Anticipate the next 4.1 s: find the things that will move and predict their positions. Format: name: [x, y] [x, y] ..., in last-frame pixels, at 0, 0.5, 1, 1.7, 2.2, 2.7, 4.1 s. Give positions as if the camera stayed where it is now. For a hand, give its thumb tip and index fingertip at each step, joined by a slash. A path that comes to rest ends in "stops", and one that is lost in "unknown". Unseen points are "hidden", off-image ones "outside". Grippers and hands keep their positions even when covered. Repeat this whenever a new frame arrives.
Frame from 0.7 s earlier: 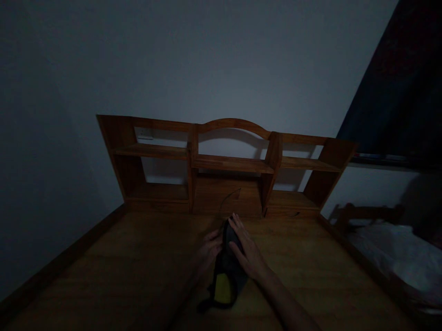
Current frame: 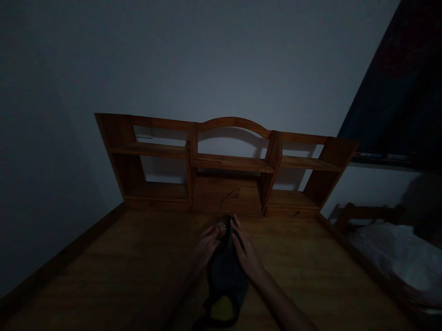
small shiny glass jar: [221, 229] [221, 229] [221, 228] [233, 241] hidden hidden hidden
left hand: [219, 229]/[222, 225] [221, 230]/[225, 226] [221, 231]/[224, 225] [235, 247]/[236, 243] [220, 229]/[223, 224] [227, 242]/[229, 233] [224, 241]/[226, 233]
right hand: [233, 237]/[231, 221] [231, 238]/[234, 218] [228, 245]/[233, 222] [242, 226]/[235, 226] [228, 242]/[227, 223] [233, 235]/[229, 225] [230, 242]/[227, 226]

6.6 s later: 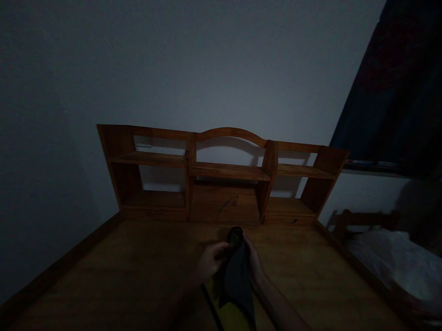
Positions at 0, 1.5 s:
left hand: [229, 259]/[233, 248] [225, 247]/[229, 242]
right hand: [243, 234]/[237, 235] [237, 242]/[236, 231]

